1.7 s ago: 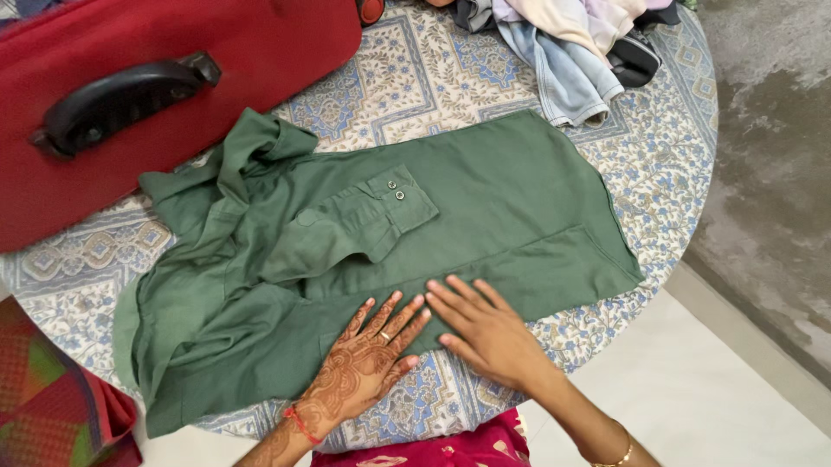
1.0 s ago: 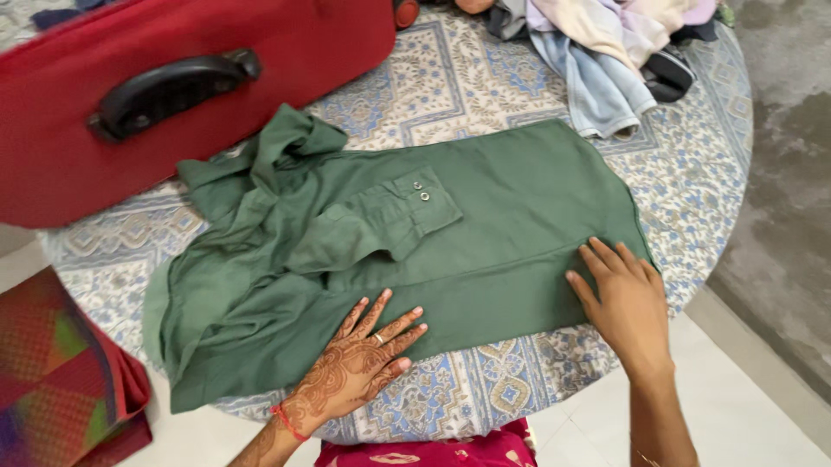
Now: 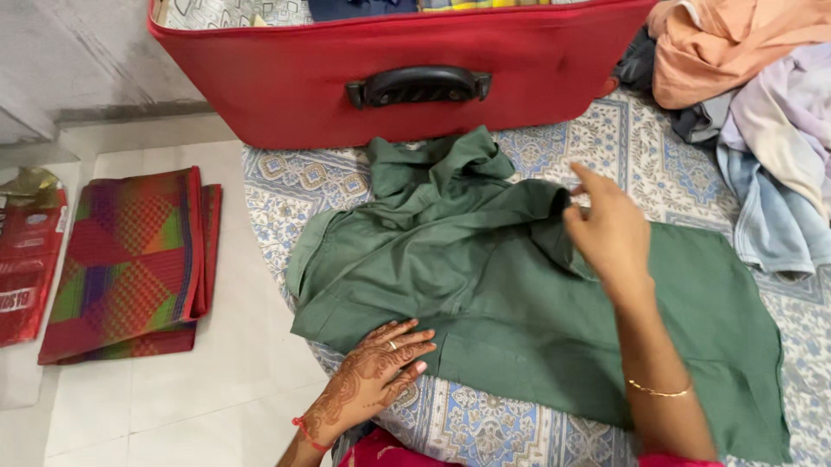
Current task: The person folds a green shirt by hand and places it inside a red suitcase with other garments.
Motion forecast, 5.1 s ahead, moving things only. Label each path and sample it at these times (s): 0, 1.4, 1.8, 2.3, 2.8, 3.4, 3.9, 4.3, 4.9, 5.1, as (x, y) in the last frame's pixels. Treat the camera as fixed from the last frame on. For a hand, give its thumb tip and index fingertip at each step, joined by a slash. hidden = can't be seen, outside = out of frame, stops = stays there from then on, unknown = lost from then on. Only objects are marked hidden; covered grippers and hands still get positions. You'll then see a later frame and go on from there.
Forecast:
left hand: (424, 369)/(433, 345) (390, 299)/(395, 284) (391, 294)/(393, 274) (414, 289)/(383, 246) (432, 299)/(429, 292) (410, 266)/(384, 213) (390, 253)/(390, 234) (375, 287)/(384, 276) (358, 310)/(372, 305) (344, 302)/(357, 293)
right hand: (573, 204)/(571, 162) (580, 202)/(584, 190) (591, 244)/(591, 218) outside (793, 265)/(802, 250) (826, 262)/(830, 246) (784, 282)/(776, 284) (817, 397)/(793, 384) (756, 460)/(732, 431) (732, 381)/(706, 372)

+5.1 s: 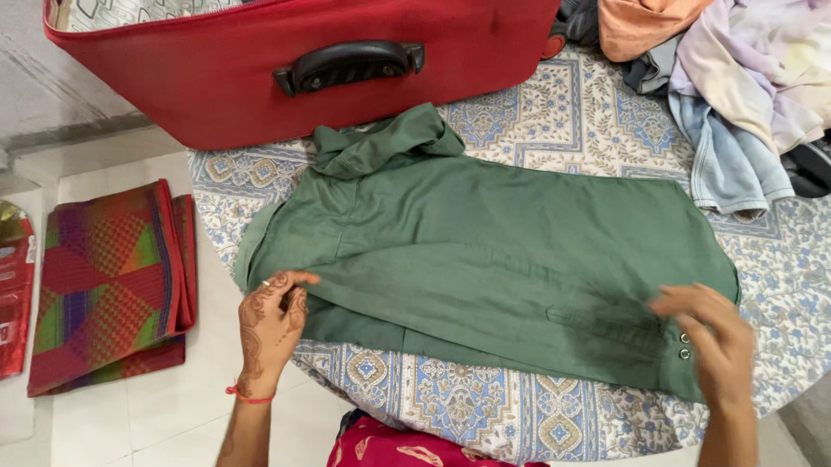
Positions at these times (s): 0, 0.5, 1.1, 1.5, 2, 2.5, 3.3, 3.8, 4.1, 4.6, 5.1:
green shirt: (480, 263) (485, 270) (482, 268) (482, 269) (481, 257) (489, 262) (495, 260) (499, 265) (494, 264) (491, 253) (489, 258)
left hand: (301, 293)/(314, 282) (360, 289)/(346, 269) (345, 302)/(331, 263) (313, 271)/(305, 259) (417, 299)/(412, 253) (415, 304)/(408, 253) (429, 227)/(421, 224) (439, 227)/(434, 202) (481, 218)/(488, 185) (447, 175)/(453, 137) (445, 169)/(449, 144)
right hand: (685, 319)/(662, 314) (440, 244)/(461, 252) (435, 249)/(418, 232) (436, 230)/(430, 213) (435, 301)/(435, 254) (587, 319)/(601, 273) (674, 322)/(680, 317) (666, 292)/(667, 264) (588, 250)/(596, 206) (650, 197)/(660, 160) (679, 200)/(690, 188)

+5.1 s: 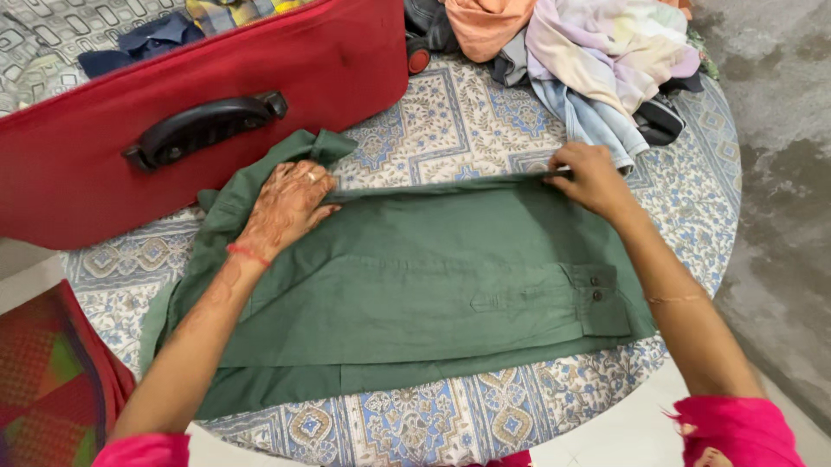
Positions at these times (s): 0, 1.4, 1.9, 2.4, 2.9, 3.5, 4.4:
green shirt: (403, 283) (400, 315) (406, 319) (406, 319) (411, 316) (411, 316) (394, 326)
left hand: (334, 211)/(330, 187) (423, 287)/(421, 238) (413, 307)/(399, 253) (384, 314)/(385, 286) (185, 305)/(196, 318) (197, 277)/(183, 273) (255, 379)/(242, 331)
right hand: (550, 183)/(555, 170) (451, 291)/(444, 251) (545, 261)/(575, 225) (501, 255)/(514, 216) (298, 225)/(304, 189) (312, 183)/(290, 186) (395, 322)/(392, 263)

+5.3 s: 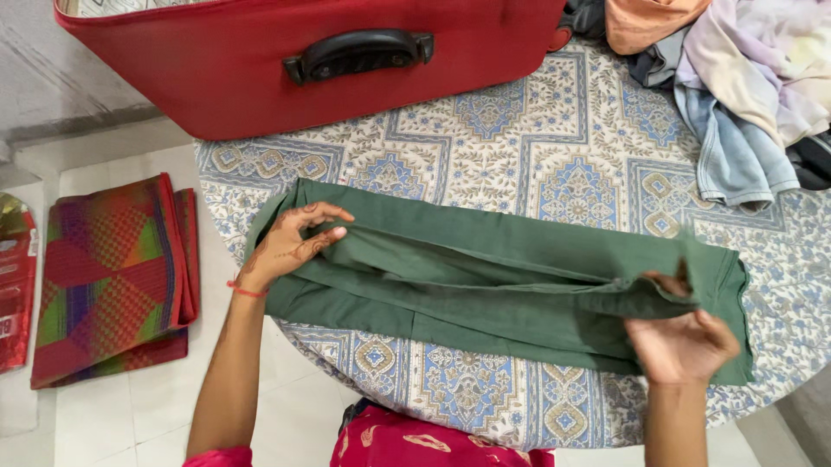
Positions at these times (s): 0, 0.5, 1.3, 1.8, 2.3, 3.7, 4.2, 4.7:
left hand: (344, 234)/(347, 223) (355, 216)/(362, 207) (363, 212)/(366, 200) (360, 208)/(364, 199) (350, 204)/(354, 196) (438, 345)/(471, 280) (428, 338)/(470, 315) (471, 333)/(492, 277)
right hand: (697, 316)/(690, 271) (709, 314)/(706, 308) (469, 339)/(454, 324) (387, 312)/(395, 268) (422, 344)/(416, 329) (598, 315)/(586, 283) (655, 326)/(642, 317) (691, 349)/(678, 309)

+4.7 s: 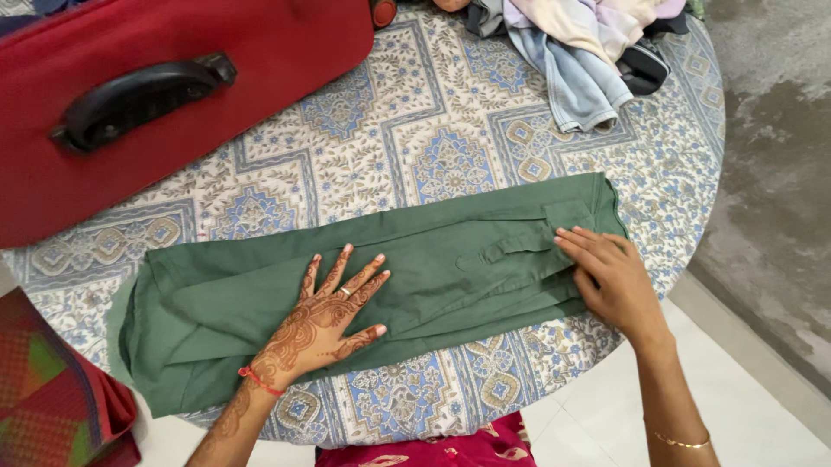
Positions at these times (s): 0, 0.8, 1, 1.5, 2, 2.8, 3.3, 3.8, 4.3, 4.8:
green shirt: (383, 288) (394, 279) (393, 275) (404, 270) (395, 272) (390, 273) (387, 275) (386, 277) (378, 279) (380, 280)
left hand: (385, 334)/(387, 272) (367, 303)/(366, 258) (279, 267)/(261, 235) (177, 231)/(168, 227) (127, 236)/(122, 232) (253, 268)/(220, 236) (255, 269)/(223, 238) (264, 267)/(225, 236) (597, 335)/(582, 252) (613, 253)/(621, 206)
right hand: (579, 269)/(557, 239) (467, 280)/(449, 257) (378, 317)/(356, 285) (276, 374)/(231, 323) (272, 366)/(240, 313) (326, 308)/(322, 246) (427, 270)/(447, 216) (529, 256)/(537, 218) (608, 248)/(622, 232) (663, 240)/(664, 216)

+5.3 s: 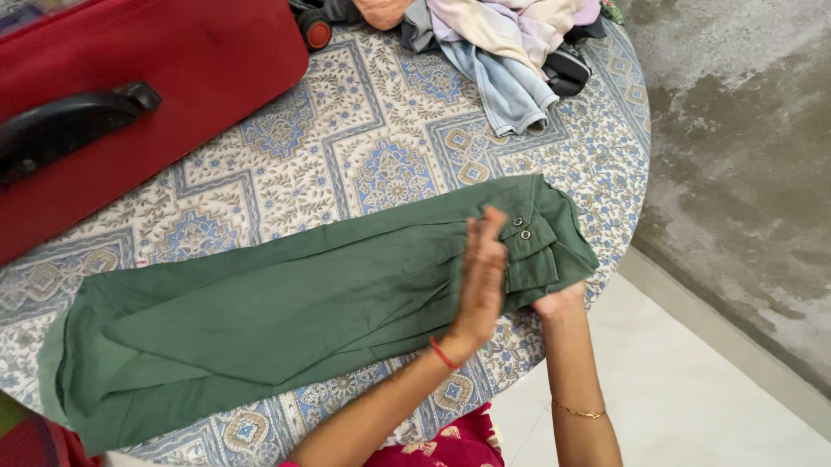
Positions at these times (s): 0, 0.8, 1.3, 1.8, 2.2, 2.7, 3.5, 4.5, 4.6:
green shirt: (325, 301) (271, 320) (262, 325) (254, 329) (258, 329) (260, 327) (258, 329) (302, 312) (313, 305)
left hand: (494, 257)/(498, 215) (375, 259)/(420, 247) (307, 275)/(361, 258) (295, 284)/(294, 263) (323, 285)/(318, 288) (322, 300)/(318, 298) (405, 318)/(362, 274) (412, 294)/(379, 249) (425, 292)/(391, 242)
right hand: (565, 221)/(526, 206) (421, 274)/(413, 236) (383, 299)/(380, 253) (375, 299)/(376, 254) (365, 298)/(368, 287) (354, 289)/(356, 280) (387, 270)/(390, 229) (450, 259)/(448, 240) (463, 254)/(463, 237)

